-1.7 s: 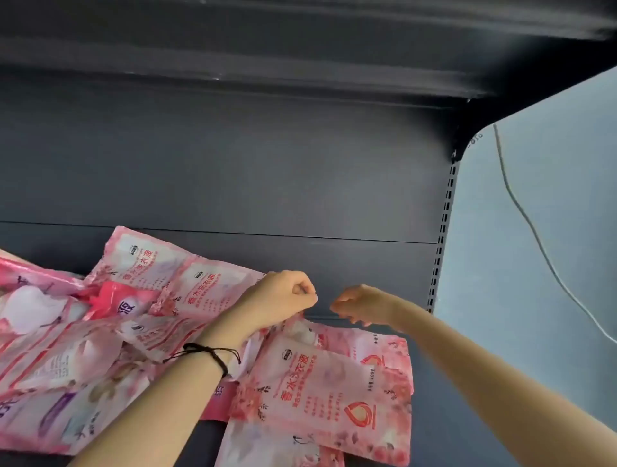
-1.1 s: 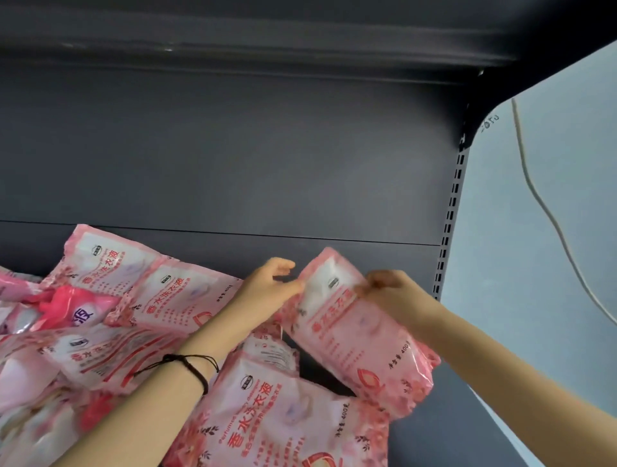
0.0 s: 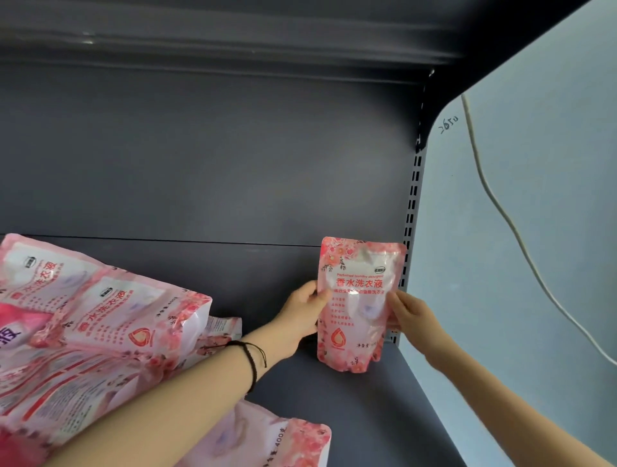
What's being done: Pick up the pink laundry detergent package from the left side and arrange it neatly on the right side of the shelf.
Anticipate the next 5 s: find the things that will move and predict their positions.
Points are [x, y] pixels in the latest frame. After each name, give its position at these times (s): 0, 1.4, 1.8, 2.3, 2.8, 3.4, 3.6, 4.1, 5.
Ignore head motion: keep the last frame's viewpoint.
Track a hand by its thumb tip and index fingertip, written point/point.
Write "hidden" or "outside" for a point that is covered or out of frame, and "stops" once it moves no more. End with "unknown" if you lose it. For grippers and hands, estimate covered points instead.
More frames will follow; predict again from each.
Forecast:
pink floral detergent pouch: [358, 303] [326, 285] stops
pink floral detergent pouch: [262, 441] [261, 426] [294, 379] [359, 311] [370, 330] [373, 325] stops
pink floral detergent pouch: [133, 316] [133, 316] [133, 316] [133, 316] [133, 316] [133, 316] [133, 316] [133, 316] [136, 289]
left hand: [331, 289]/[338, 288] [141, 353]/[144, 315] [244, 391]/[248, 376] [326, 310]/[321, 303] [337, 325]/[331, 324] [279, 344]/[257, 344] [190, 341]/[166, 332] [35, 306]/[21, 291] [66, 265]/[81, 270]
right hand: [387, 296]/[378, 313] [235, 344]/[242, 355] [322, 348]/[310, 349] [390, 298]/[372, 289] [398, 320]/[394, 326] [388, 376]/[405, 391] [284, 376]/[290, 367] [150, 296]/[157, 284] [162, 246]/[160, 264]

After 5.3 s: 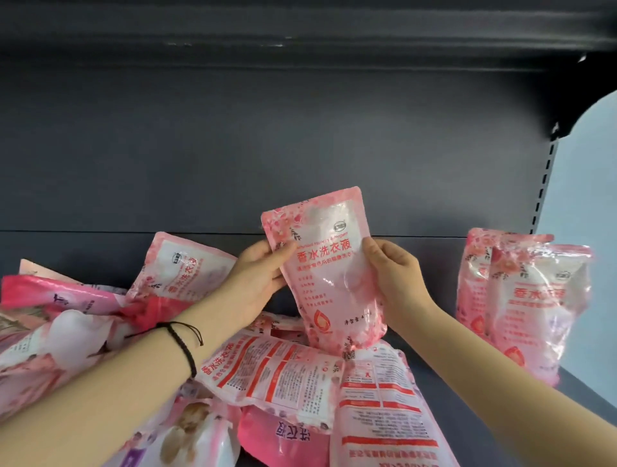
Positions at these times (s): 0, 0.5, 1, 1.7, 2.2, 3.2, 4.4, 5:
pink floral detergent pouch: [326, 272] [514, 312] [603, 361] [583, 349] [562, 335] stops
pink floral detergent pouch: [386, 409] [386, 409] [386, 409] [386, 409] [386, 409] [408, 422] [477, 366] outside
left hand: [296, 247]/[302, 241] [475, 258]/[481, 251] [598, 338]/[572, 316] [546, 382]/[530, 363] outside/[430, 457] [392, 453]/[392, 463] [451, 344]/[447, 331] [567, 382]/[562, 374]
right hand: [364, 241]/[351, 252] [574, 274]/[568, 290] outside outside [562, 432]/[538, 407] outside/[445, 437] [558, 361]/[536, 360] outside

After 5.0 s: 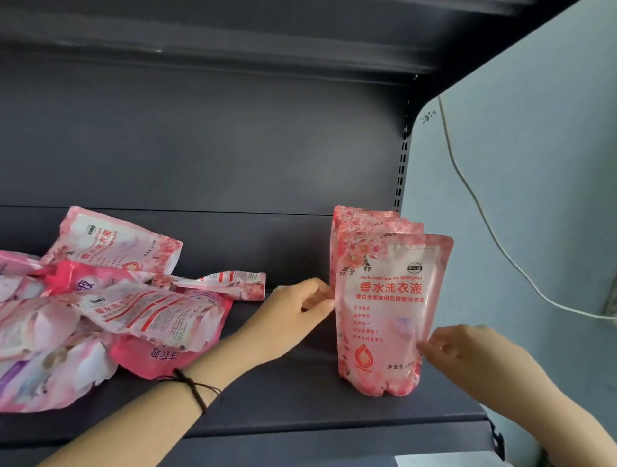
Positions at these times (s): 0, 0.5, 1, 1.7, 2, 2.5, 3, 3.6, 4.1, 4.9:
pink floral detergent pouch: [217, 284] [217, 284] [214, 284] [220, 263] [244, 244] [260, 256] [262, 257] [236, 251] stops
pink floral detergent pouch: [116, 245] [116, 245] [116, 245] [116, 245] [116, 245] [116, 245] [116, 245] [116, 245] [116, 245] [117, 230]
left hand: [333, 301]/[339, 298] [213, 293]/[214, 279] [185, 276]/[188, 269] [185, 244]/[189, 230] [213, 226]/[214, 224] [241, 235]/[235, 236] [241, 236]/[236, 239] [150, 234]/[147, 234] [64, 223]/[51, 229] [89, 189]/[92, 197]
right hand: [416, 340]/[438, 362] [251, 305]/[258, 295] [227, 271]/[224, 266] [249, 257]/[245, 261] [255, 247]/[253, 250] [281, 228]/[275, 233] [295, 216]/[299, 212] [210, 216]/[210, 219] [112, 226]/[112, 224] [110, 197]/[112, 203]

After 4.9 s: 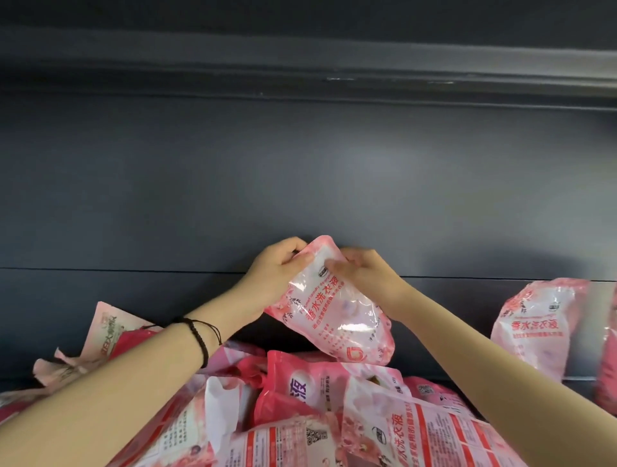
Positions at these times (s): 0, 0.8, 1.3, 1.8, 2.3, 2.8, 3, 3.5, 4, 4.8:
pink floral detergent pouch: [333, 306] [523, 296] outside outside outside stops
pink floral detergent pouch: [424, 433] [424, 433] [424, 433] [424, 433] [424, 433] [446, 460] [458, 452] [483, 418] [582, 449] outside
left hand: [314, 255]/[312, 265] [449, 262]/[451, 257] [545, 346]/[538, 332] [551, 347]/[535, 354] [434, 394]/[416, 390] [344, 411]/[335, 390] [344, 416]/[351, 394] [423, 367]/[422, 354] [545, 364]/[521, 354] outside/[609, 379]
right hand: [326, 263]/[322, 269] [543, 226]/[536, 236] outside outside [544, 374]/[525, 373] outside/[388, 424] outside/[440, 453] [523, 335]/[524, 359] outside outside

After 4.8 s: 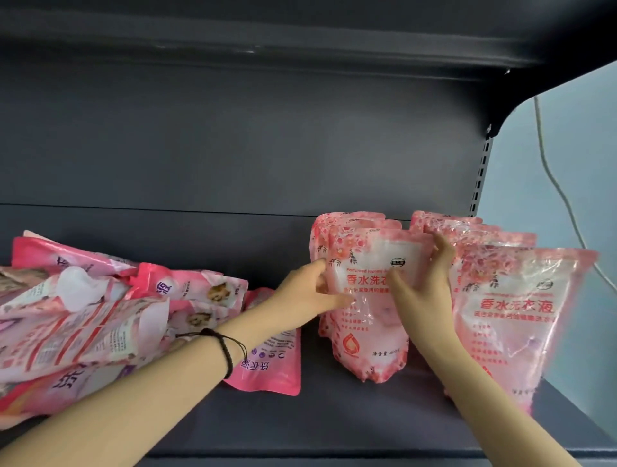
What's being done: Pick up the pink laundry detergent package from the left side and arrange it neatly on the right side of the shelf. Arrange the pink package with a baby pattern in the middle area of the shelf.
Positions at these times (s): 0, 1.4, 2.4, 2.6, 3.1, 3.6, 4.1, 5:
pink floral detergent pouch: [376, 300] [404, 243] stops
pink baby-pattern detergent pouch: [268, 351] [268, 351] [268, 297] [268, 299] [329, 307] [380, 332] [368, 317] [364, 308]
left hand: [357, 302]/[348, 273] [233, 352]/[223, 349] [245, 272]/[254, 258] [246, 286]/[255, 264] [308, 291]/[309, 267] [370, 359]/[339, 295] [361, 372]/[333, 297] [365, 337]/[333, 273]
right hand: [393, 271]/[422, 232] [279, 340]/[274, 341] [281, 263]/[285, 281] [282, 290]/[287, 296] [356, 292]/[351, 290] [377, 373]/[429, 301] [360, 374]/[379, 311] [356, 357]/[382, 289]

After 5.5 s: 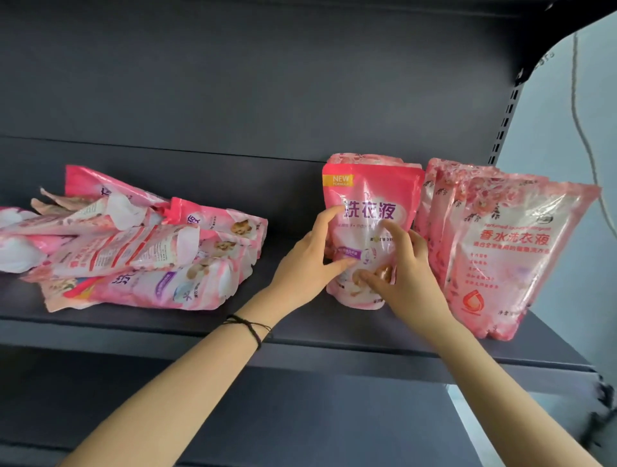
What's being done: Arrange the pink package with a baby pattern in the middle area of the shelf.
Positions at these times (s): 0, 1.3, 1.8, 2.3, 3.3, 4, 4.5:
pink baby-pattern detergent pouch: [367, 234] [323, 212] stops
pink baby-pattern detergent pouch: [214, 223] [214, 223] [218, 218] [197, 158] [310, 186] [367, 254] [367, 245]
left hand: [357, 260]/[342, 206] [174, 187]/[175, 180] [170, 174]/[176, 177] [168, 140]/[176, 142] [280, 135]/[287, 147] [359, 281]/[347, 248] [350, 287]/[341, 252]
right hand: [358, 278]/[377, 226] [195, 197]/[200, 191] [208, 188]/[209, 196] [213, 117]/[203, 126] [340, 141]/[329, 168] [380, 267]/[389, 253] [376, 279]/[384, 267]

